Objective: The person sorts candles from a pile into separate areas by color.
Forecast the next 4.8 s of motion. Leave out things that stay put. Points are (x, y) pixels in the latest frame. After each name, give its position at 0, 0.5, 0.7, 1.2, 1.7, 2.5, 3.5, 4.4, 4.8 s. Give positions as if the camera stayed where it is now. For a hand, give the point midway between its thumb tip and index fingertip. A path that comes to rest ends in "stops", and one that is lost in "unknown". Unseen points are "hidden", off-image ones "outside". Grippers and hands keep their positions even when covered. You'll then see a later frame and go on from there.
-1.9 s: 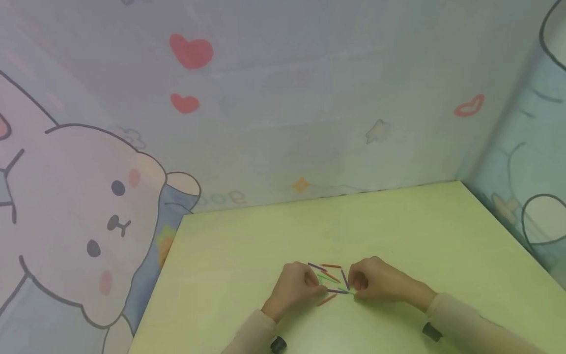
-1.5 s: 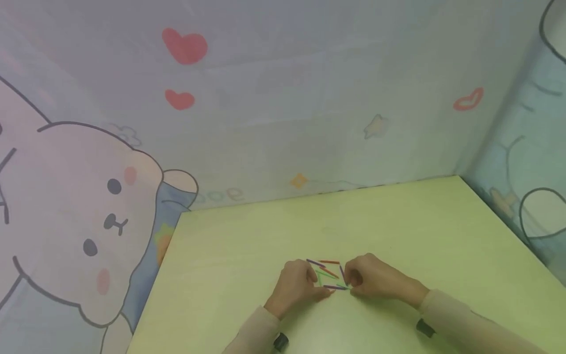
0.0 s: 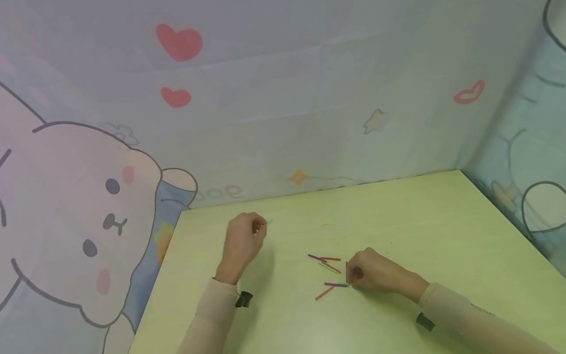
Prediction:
green candle: (267, 224) (225, 231) (225, 234) (223, 242) (224, 244) (225, 246) stops
left hand: (265, 224) (225, 230) (223, 235) (222, 241) (223, 243) (223, 245) (223, 246) (223, 247) (230, 237)

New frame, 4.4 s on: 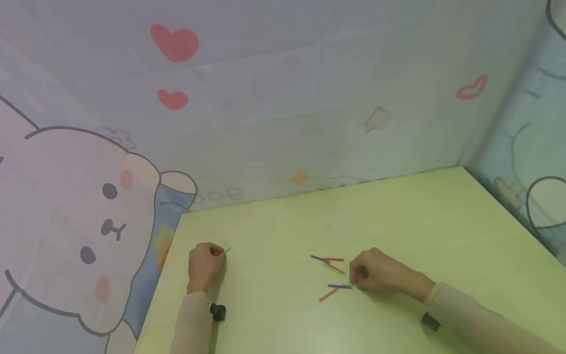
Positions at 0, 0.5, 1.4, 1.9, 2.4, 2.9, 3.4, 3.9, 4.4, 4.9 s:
green candle: (350, 286) (350, 286) (351, 286) (351, 286) (351, 286) (350, 286) (351, 286) (350, 259) (334, 218) (308, 212)
left hand: (224, 250) (232, 239) (317, 256) (322, 260) (322, 262) (319, 265) (319, 264) (317, 267) stops
right hand: (350, 279) (350, 279) (351, 277) (351, 276) (351, 276) (350, 278) (351, 277) (351, 252) (334, 216) (308, 208)

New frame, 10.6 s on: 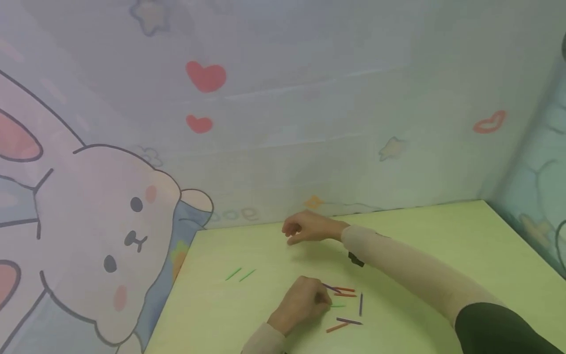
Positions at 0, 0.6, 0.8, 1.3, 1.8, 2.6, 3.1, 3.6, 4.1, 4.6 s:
green candle: (336, 306) (337, 306) (337, 306) (337, 306) (337, 306) (338, 306) (337, 305) (287, 256) (250, 256) (245, 268)
left hand: (324, 296) (325, 296) (326, 296) (326, 297) (326, 298) (325, 297) (324, 293) (283, 256) (247, 253) (242, 264)
right hand: (284, 235) (309, 228) (317, 230) (331, 245) (343, 270) (357, 296) stops

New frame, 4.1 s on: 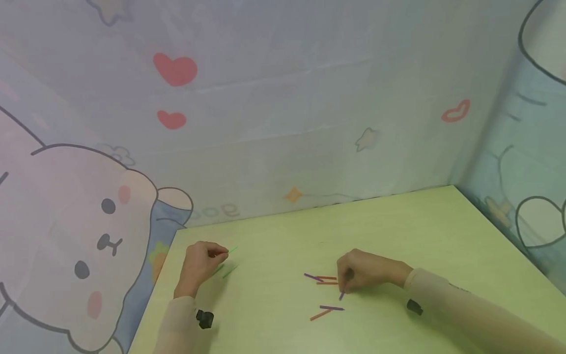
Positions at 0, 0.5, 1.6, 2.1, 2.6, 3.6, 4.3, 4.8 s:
green candle: (232, 252) (227, 264) (229, 265) (228, 267) stops
purple candle: (343, 293) (342, 294) hidden (342, 293) (343, 294) (342, 294) (341, 292) (337, 261)
left hand: (229, 249) (225, 261) (228, 262) (251, 259) (294, 265) (307, 273) stops

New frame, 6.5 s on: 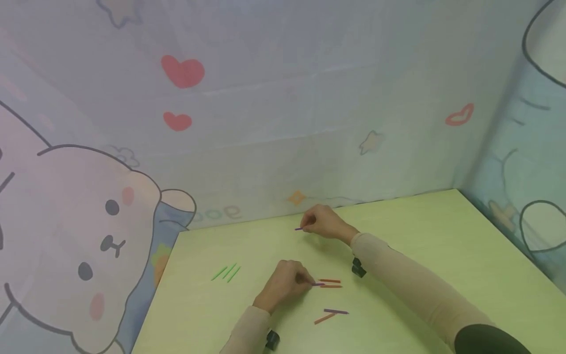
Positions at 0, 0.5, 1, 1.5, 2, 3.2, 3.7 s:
purple candle: (302, 228) (303, 234) (304, 239) (306, 244) stops
right hand: (300, 226) (302, 230) (303, 236) (303, 239) (303, 241) (319, 247) (336, 293)

